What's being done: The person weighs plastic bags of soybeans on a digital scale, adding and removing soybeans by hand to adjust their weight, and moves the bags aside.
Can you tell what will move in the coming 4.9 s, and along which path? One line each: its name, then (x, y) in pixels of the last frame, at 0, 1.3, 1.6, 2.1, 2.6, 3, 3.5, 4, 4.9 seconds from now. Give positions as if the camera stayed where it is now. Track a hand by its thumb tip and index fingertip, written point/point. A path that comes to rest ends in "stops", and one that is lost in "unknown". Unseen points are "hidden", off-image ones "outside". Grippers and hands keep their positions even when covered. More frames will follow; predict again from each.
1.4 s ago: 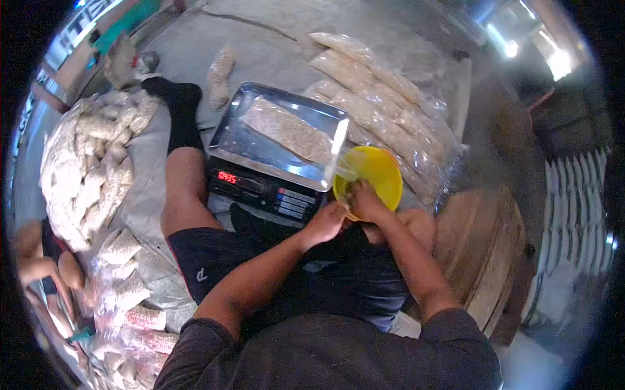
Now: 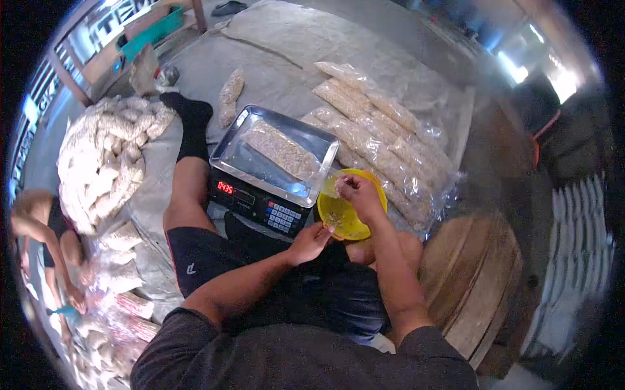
right hand: (340, 183)/(340, 181) (329, 219)/(330, 213) (360, 226)/(361, 219) (343, 210)/(346, 206) (333, 224)/(332, 216) (335, 227)/(334, 222) (356, 197)/(353, 193) (342, 206)/(344, 201) (332, 224)/(333, 223)

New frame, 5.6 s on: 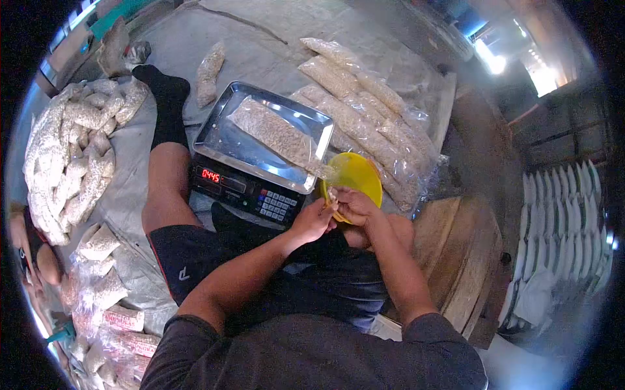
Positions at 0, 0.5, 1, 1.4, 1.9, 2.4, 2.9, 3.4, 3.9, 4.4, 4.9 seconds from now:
right hand: (333, 193)/(328, 191) (352, 164)/(345, 165) (340, 195)/(339, 192) (329, 213)/(326, 209) (328, 206)/(326, 202) (350, 176)/(349, 173) (333, 219)/(331, 219) (359, 187)/(356, 187) (332, 200)/(332, 192) (341, 190)/(341, 182) (340, 226)/(337, 219)

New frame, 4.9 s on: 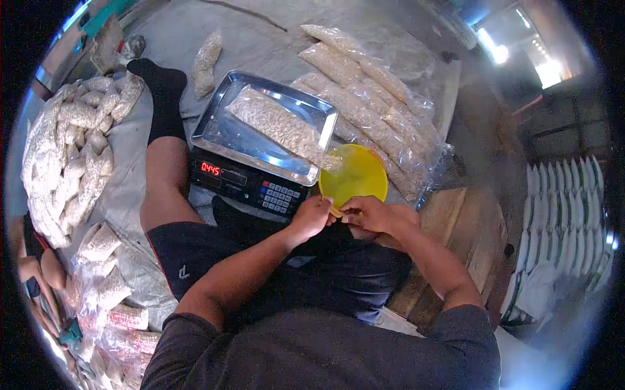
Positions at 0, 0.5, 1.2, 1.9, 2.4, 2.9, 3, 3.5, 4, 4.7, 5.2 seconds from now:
left hand: (330, 199)/(333, 209) (334, 199)/(335, 209) (331, 201)/(333, 210) (332, 206)/(321, 210) (275, 163)/(253, 142) (276, 166)/(251, 145) (280, 167)/(254, 142) (329, 241)/(314, 230) (331, 204)/(334, 212) (333, 189)/(334, 171) (302, 124)/(293, 109)
right hand: (344, 218)/(342, 210) (359, 158)/(352, 160) (343, 214)/(342, 212) (366, 156)/(358, 160) (364, 164)/(365, 162) (357, 163)/(355, 162) (356, 162)/(354, 163) (334, 180)/(337, 169) (341, 187)/(343, 176) (362, 167)/(370, 155) (360, 165)/(363, 158)

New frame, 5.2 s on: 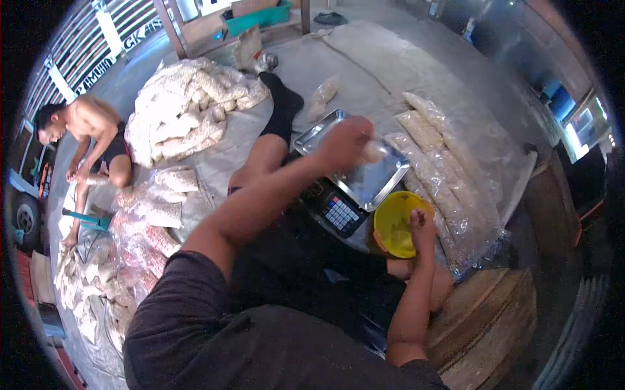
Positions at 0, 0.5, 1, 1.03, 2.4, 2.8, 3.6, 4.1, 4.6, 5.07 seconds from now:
long clear bag of soybeans: (365, 151) (230, 126) hidden hidden hidden hidden hidden hidden hidden hidden
long clear bag of soybeans: hidden hidden hidden hidden (460, 179) (479, 217) (488, 189) (356, 160) stops
left hand: (373, 148)/(370, 137) (152, 81)/(157, 75) (52, 247)/(52, 248) (54, 252)/(55, 252) (271, 139)/(260, 128) (279, 134)/(265, 125) (279, 141)/(266, 132) (280, 138)/(262, 129) (286, 144)/(269, 137) (276, 183)/(265, 160)
right hand: (415, 212)/(420, 209) (416, 215)/(420, 210) (423, 215)/(430, 210) (422, 215)/(429, 209) (500, 186)/(489, 192) (492, 238)/(494, 248) (513, 130)/(510, 137) (403, 187)/(396, 191) (373, 241)/(379, 237) (390, 233)/(397, 226)

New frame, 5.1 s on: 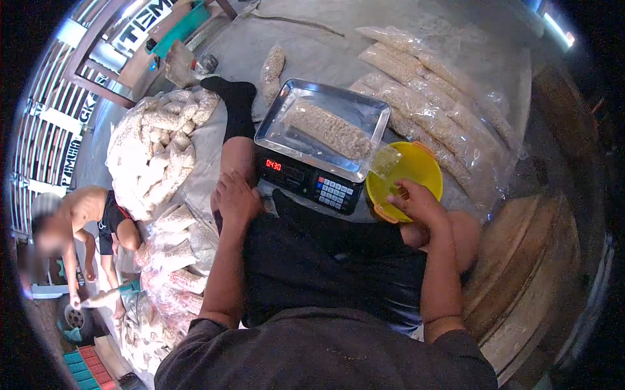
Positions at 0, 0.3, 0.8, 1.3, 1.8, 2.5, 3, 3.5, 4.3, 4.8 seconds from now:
long clear bag of soybeans: (328, 130) (328, 130) (328, 130) (328, 130) (328, 130) (328, 130) (328, 130) (331, 132) (420, 113) (414, 64)
left hand: (254, 188)/(233, 171) (282, 220)/(260, 197) (320, 377)/(389, 318) outside (381, 349)/(409, 343) (475, 357)/(483, 367) (528, 304)/(519, 322) (362, 377)/(436, 374) (371, 268)/(358, 266) (375, 263)/(364, 263)
right hand: (390, 199)/(398, 186) (386, 203)/(395, 185) (386, 199)/(393, 183) (390, 198)/(396, 184) (387, 199)/(392, 183) (392, 197)/(400, 184) (394, 189)/(402, 175) (387, 168)/(387, 163) (403, 5)/(402, 10) (452, 84)/(457, 87)

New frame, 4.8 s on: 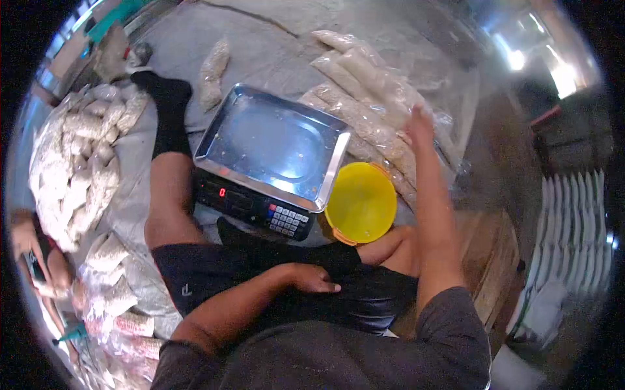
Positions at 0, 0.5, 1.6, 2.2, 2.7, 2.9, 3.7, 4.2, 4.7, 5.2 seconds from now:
short clear bag of soybeans: hidden hidden (374, 172) (293, 170) (293, 170) (293, 170) (291, 167) (295, 170) (285, 168) (283, 165)
left hand: (341, 290)/(324, 287) (344, 288)/(330, 285) (339, 297)/(322, 287) (348, 290)/(328, 285) (340, 274)/(324, 277) (339, 273)/(320, 275) (332, 204)/(330, 201) (330, 208)/(330, 201) (321, 203)/(319, 196) (318, 200)/(316, 195)
right hand: (412, 107)/(414, 109) (407, 123)/(410, 121) (408, 122)/(406, 137) (375, 189)/(373, 186) (343, 216)/(346, 197) (344, 217)/(348, 197) (342, 185)/(345, 184) (336, 208)/(334, 191) (326, 206)/(321, 190) (325, 207)/(324, 189)

